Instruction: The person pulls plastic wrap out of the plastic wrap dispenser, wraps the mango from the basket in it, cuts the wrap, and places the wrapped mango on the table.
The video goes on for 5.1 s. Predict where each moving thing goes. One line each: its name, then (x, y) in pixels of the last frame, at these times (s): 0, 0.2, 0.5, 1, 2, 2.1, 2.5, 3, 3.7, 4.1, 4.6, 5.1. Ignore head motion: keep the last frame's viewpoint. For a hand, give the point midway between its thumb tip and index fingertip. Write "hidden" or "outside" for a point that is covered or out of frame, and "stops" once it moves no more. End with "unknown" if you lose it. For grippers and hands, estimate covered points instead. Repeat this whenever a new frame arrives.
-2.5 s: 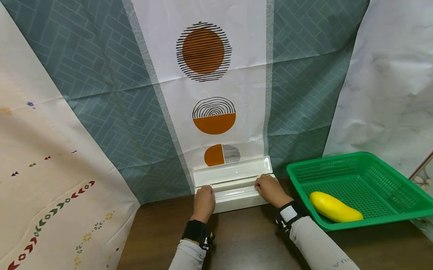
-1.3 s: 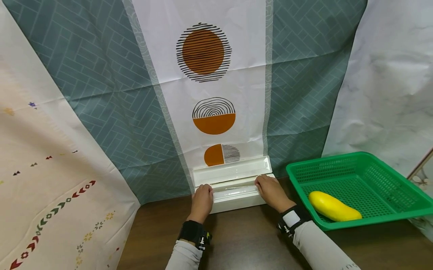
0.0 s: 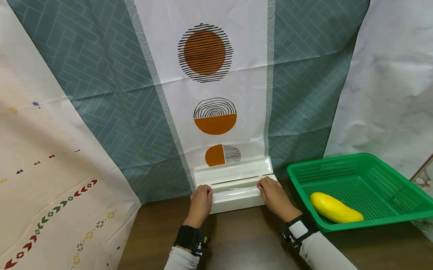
clear plastic wrap: (235, 192) (235, 192) (236, 193) (236, 193) (235, 190) (235, 190) (235, 191) (236, 195) (239, 203) stops
left hand: (211, 194) (210, 194) (210, 196) (210, 196) (208, 192) (208, 192) (207, 192) (208, 201) (211, 214) (210, 212) (192, 210) (203, 214)
right hand: (257, 188) (257, 188) (258, 190) (258, 190) (257, 182) (257, 181) (258, 184) (261, 195) (263, 211) stops

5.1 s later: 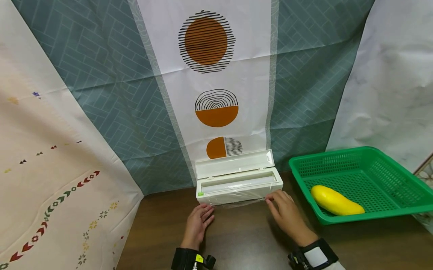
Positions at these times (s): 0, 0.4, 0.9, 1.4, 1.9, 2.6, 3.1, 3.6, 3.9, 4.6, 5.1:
left hand: (204, 206) (208, 205) (207, 207) (208, 210) (209, 213) (202, 217) stops
right hand: (265, 202) (265, 202) (265, 201) (265, 201) (266, 202) (275, 196) (276, 203) (269, 204) stops

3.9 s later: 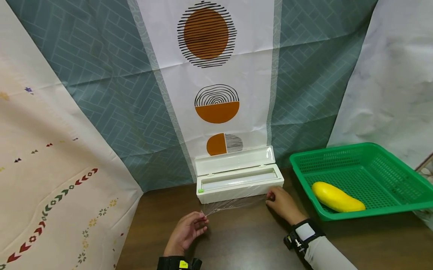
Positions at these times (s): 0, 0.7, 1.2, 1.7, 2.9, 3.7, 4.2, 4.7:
right hand: (267, 201) (267, 202) (267, 201) (265, 201) (279, 203) (286, 202) (284, 200) (281, 201)

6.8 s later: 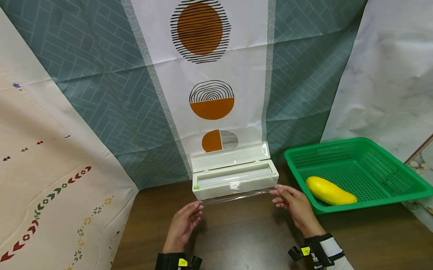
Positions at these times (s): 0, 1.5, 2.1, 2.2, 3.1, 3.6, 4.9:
clear plastic wrap: (237, 190) (235, 181) (236, 181) (236, 181) (236, 182) (235, 182) (239, 194)
left hand: (198, 203) (195, 191) (194, 192) (193, 191) (191, 191) (190, 190) (191, 207)
right hand: (275, 187) (274, 174) (277, 174) (277, 174) (280, 173) (281, 172) (289, 188)

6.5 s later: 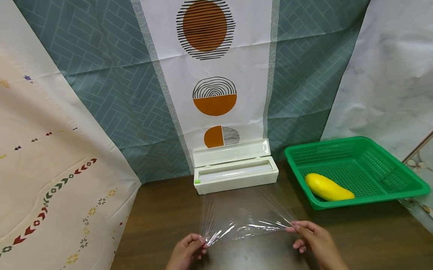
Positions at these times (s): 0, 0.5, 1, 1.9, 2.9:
right hand: (291, 224) (291, 233) (289, 235) (289, 236) (292, 238)

